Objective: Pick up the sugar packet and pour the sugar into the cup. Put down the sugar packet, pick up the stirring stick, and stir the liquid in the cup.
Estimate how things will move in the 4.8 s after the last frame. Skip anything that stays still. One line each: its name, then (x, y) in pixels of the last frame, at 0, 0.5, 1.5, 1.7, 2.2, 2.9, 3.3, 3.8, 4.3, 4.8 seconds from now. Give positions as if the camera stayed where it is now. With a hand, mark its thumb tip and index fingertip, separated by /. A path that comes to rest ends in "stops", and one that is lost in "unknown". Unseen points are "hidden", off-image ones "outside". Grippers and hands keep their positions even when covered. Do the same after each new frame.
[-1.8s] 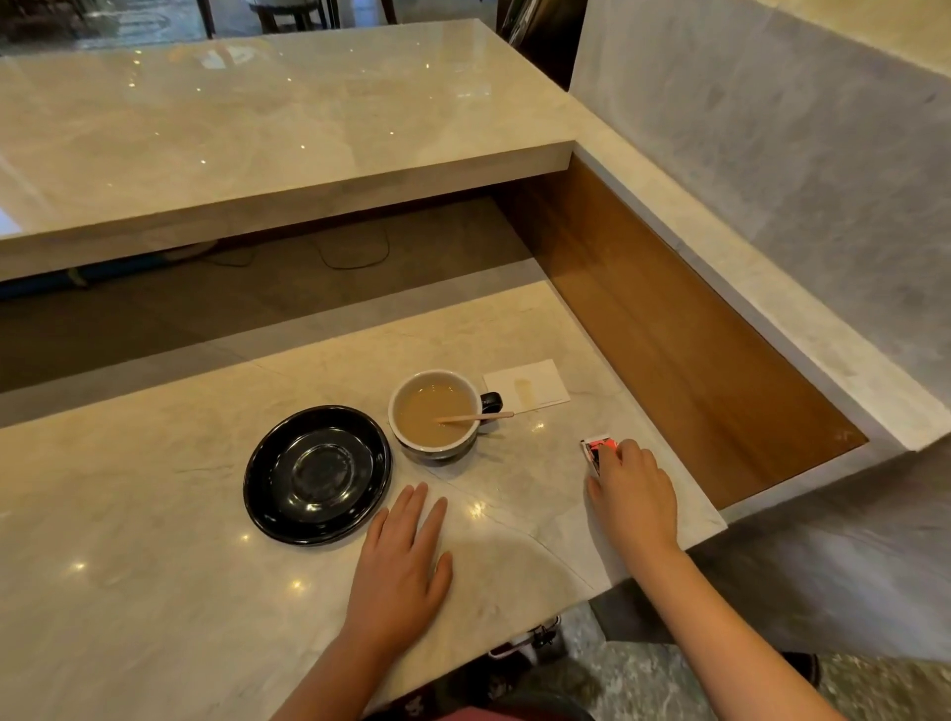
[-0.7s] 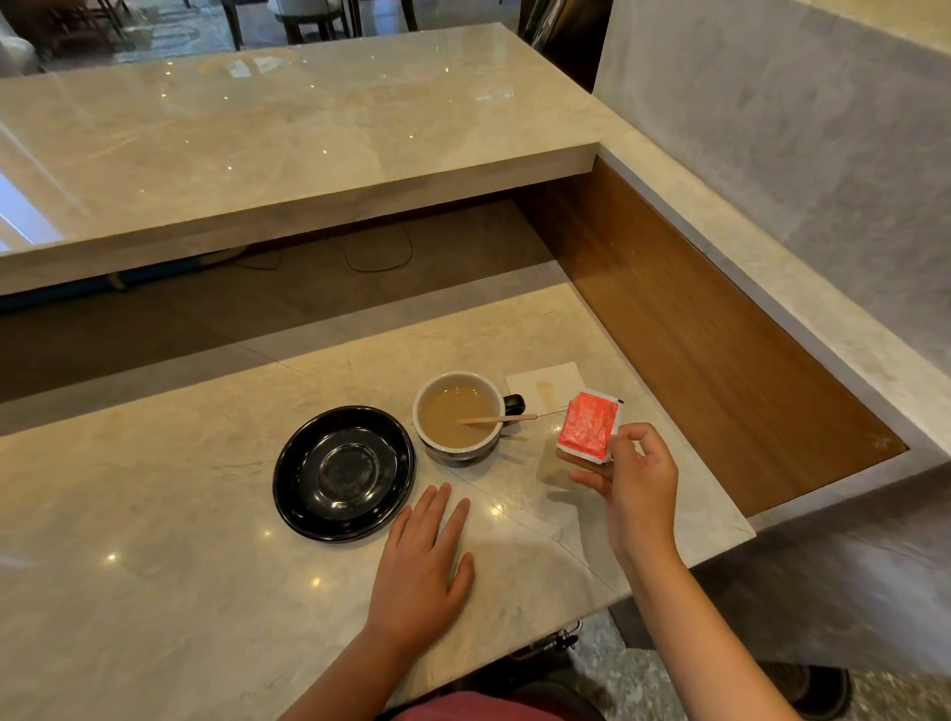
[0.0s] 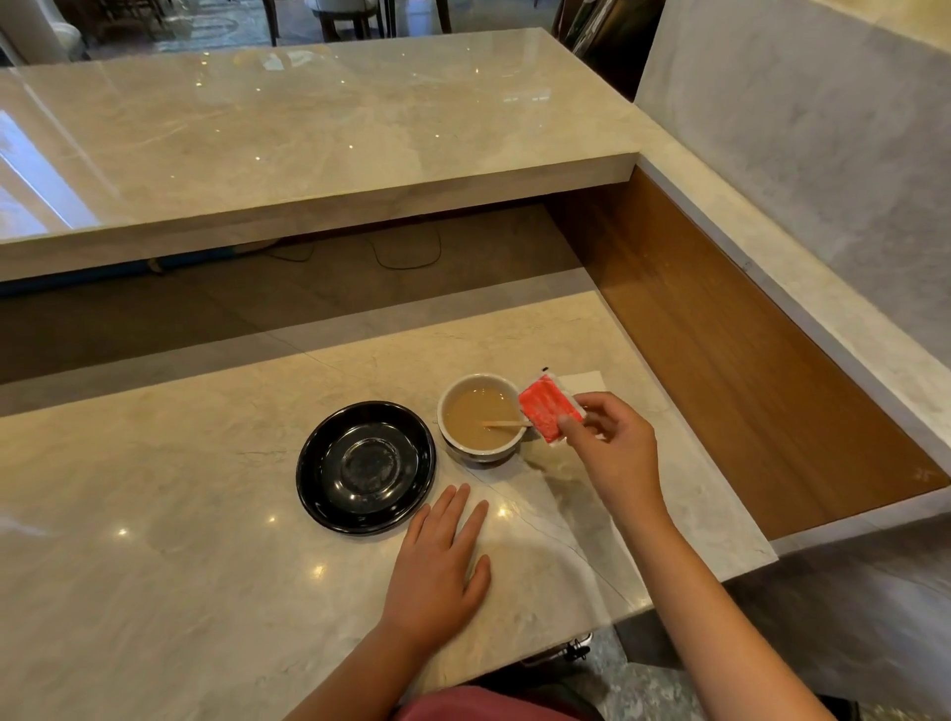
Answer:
red sugar packet: (551, 407) (505, 406) (620, 404) (657, 438) (690, 472) (671, 472) stops
wooden stirring stick: (511, 424) (511, 424) (511, 424) (511, 424) (511, 424) (511, 424) (525, 422) (490, 396) (528, 413) (500, 405)
right hand: (560, 416)/(565, 405) (515, 401)/(511, 383) (618, 428)/(627, 428) (656, 455)/(660, 458) (682, 486)/(687, 480) (653, 485)/(662, 468) (544, 420)/(554, 417) (513, 388)/(504, 385) (547, 399)/(534, 405) (518, 397)/(505, 394)

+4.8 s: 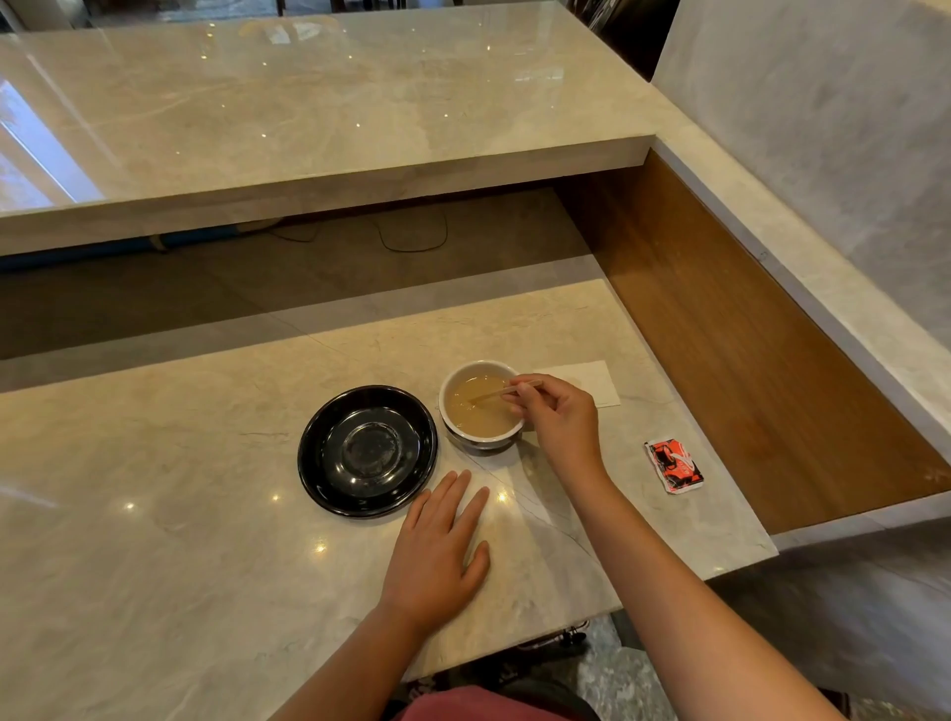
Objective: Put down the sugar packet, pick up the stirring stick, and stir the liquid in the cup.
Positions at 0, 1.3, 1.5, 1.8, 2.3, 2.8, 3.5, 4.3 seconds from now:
wooden stirring stick: (504, 392) (518, 393) (526, 401) (525, 415) (503, 391) (528, 412) (501, 407) (525, 421)
right hand: (522, 385)/(509, 382) (531, 395)/(515, 387) (534, 398)/(521, 393) (534, 407)/(518, 408) (529, 385)/(516, 380) (536, 408)/(524, 400) (524, 400)/(509, 396) (535, 410)/(517, 413)

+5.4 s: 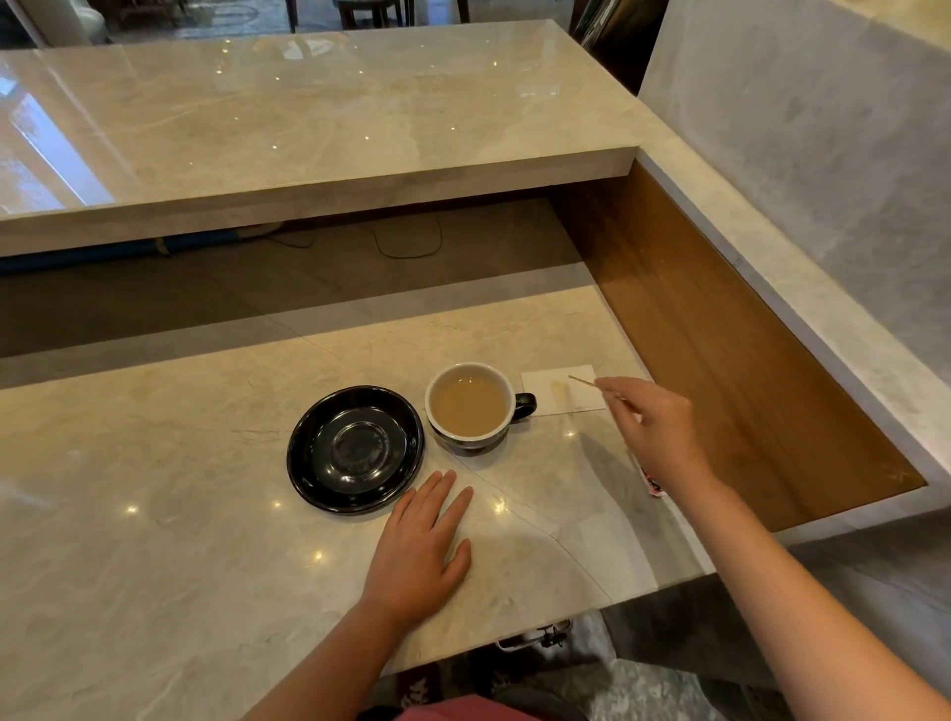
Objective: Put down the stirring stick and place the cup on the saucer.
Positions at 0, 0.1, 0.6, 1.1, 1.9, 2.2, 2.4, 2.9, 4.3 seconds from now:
wooden stirring stick: (596, 385) (587, 388) (575, 416) (574, 417) (529, 410) stops
black and white coffee cup: (471, 406) (471, 406) (471, 406) (471, 406) (469, 406) (466, 408) (452, 403) (353, 421) (342, 438)
left hand: (467, 538)/(467, 485) (467, 537)/(467, 485) (467, 537)/(467, 487) (467, 537)/(467, 487) (449, 564)/(454, 498) (440, 572)/(448, 502) stops
right hand: (612, 395)/(600, 378) (596, 418)/(585, 396) (587, 473)/(578, 447) (576, 455)/(574, 456) (455, 451)/(438, 365) (449, 452)/(436, 370) (432, 444)/(420, 362) (346, 466)/(313, 377) (344, 479)/(303, 401)

